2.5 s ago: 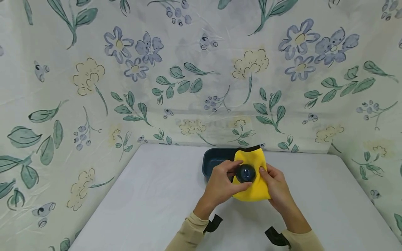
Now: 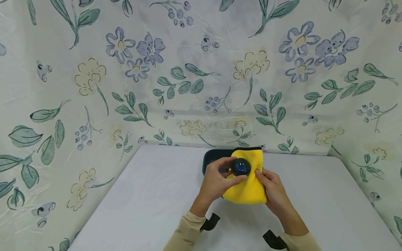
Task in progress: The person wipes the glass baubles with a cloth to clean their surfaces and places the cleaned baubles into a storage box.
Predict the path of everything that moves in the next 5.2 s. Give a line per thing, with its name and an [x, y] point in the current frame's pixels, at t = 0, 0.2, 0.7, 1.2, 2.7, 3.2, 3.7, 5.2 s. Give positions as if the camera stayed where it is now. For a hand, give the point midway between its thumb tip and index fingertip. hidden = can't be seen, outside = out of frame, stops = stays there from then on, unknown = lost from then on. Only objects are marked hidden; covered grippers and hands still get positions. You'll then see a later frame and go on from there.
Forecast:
blue glass bauble: [241, 168] [243, 169] [246, 175] [244, 177] [232, 165] [239, 170] [245, 175] [232, 166]
yellow cloth with black trim: [247, 177] [249, 177] [253, 176] [255, 174] [245, 175] [249, 177] [255, 175] [247, 177]
left hand: [231, 166] [233, 168] [237, 173] [236, 175] [223, 163] [230, 169] [236, 174] [224, 165]

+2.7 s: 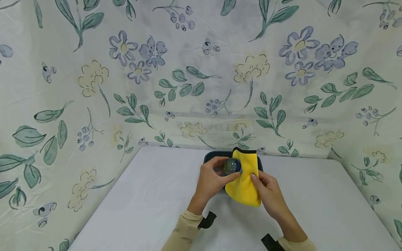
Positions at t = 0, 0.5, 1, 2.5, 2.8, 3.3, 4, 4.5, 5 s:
blue glass bauble: [232, 167] [240, 171] [245, 176] [233, 168] [231, 165] [237, 168] [243, 174] [243, 177] [238, 175]
yellow cloth with black trim: [246, 177] [249, 178] [255, 177] [247, 178] [244, 178] [244, 180] [251, 180] [255, 176] [252, 177]
left hand: [223, 165] [230, 170] [236, 176] [224, 166] [222, 164] [227, 167] [235, 173] [235, 175] [230, 174]
right hand: [237, 173] [241, 172] [245, 170] [235, 174] [234, 176] [236, 175] [243, 170] [246, 168] [241, 171]

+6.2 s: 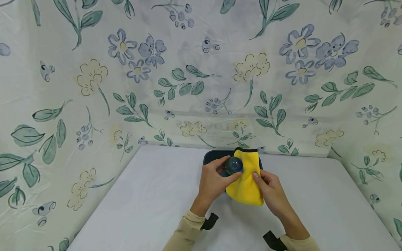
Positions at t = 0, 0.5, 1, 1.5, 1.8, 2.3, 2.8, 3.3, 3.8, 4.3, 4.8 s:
blue glass bauble: [234, 166] [242, 170] [247, 178] [243, 180] [242, 179] [238, 175] [234, 169] [231, 166] [239, 170] [246, 177] [245, 179]
yellow cloth with black trim: [247, 177] [250, 178] [254, 179] [256, 178] [253, 178] [250, 179] [248, 177] [245, 179] [245, 181] [252, 180] [254, 179]
left hand: [225, 163] [233, 168] [239, 176] [237, 179] [235, 179] [230, 174] [224, 169] [222, 164] [230, 167] [238, 176] [238, 178]
right hand: [239, 172] [244, 170] [247, 169] [245, 170] [241, 172] [238, 172] [237, 173] [237, 174] [238, 174] [243, 170] [247, 168]

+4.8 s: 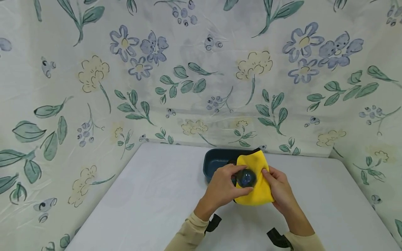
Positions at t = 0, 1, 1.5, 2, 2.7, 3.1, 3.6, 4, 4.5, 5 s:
blue glass bauble: [246, 178] [236, 170] [234, 165] [240, 166] [249, 175] [249, 177] [250, 182] [247, 180] [243, 174] [238, 166]
yellow cloth with black trim: [255, 178] [250, 176] [247, 176] [247, 178] [255, 178] [257, 176] [262, 173] [260, 172] [258, 173] [251, 175]
left hand: [240, 177] [227, 169] [225, 164] [230, 165] [241, 173] [242, 176] [243, 181] [239, 179] [234, 173] [228, 165]
right hand: [248, 167] [239, 172] [240, 172] [242, 171] [248, 168] [251, 165] [255, 164] [252, 165] [249, 167] [244, 169]

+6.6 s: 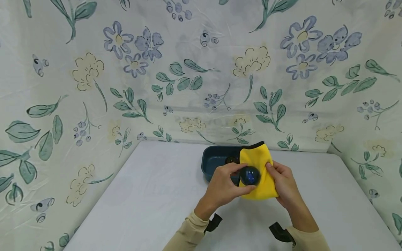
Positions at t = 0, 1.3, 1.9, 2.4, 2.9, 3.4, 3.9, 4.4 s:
blue glass bauble: [250, 176] [234, 165] [238, 167] [246, 172] [249, 176] [245, 175] [240, 171] [233, 163]
yellow cloth with black trim: [259, 172] [249, 172] [249, 174] [254, 174] [258, 170] [257, 170] [253, 170] [249, 172]
left hand: [241, 174] [225, 164] [229, 165] [238, 171] [239, 175] [237, 174] [232, 171] [224, 162]
right hand: [252, 161] [240, 169] [242, 167] [247, 164] [250, 162] [247, 164] [243, 166] [241, 167]

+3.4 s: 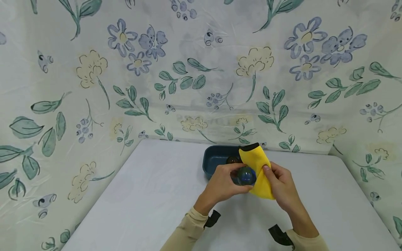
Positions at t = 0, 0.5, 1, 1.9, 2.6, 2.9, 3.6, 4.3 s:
blue glass bauble: [247, 176] [242, 172] [235, 164] [241, 165] [251, 174] [251, 177] [247, 176] [241, 171]
yellow cloth with black trim: [259, 171] [255, 172] [251, 173] [250, 176] [258, 175] [260, 174] [260, 171] [256, 171]
left hand: [238, 175] [234, 171] [226, 163] [232, 164] [243, 174] [242, 176] [239, 175] [232, 170]

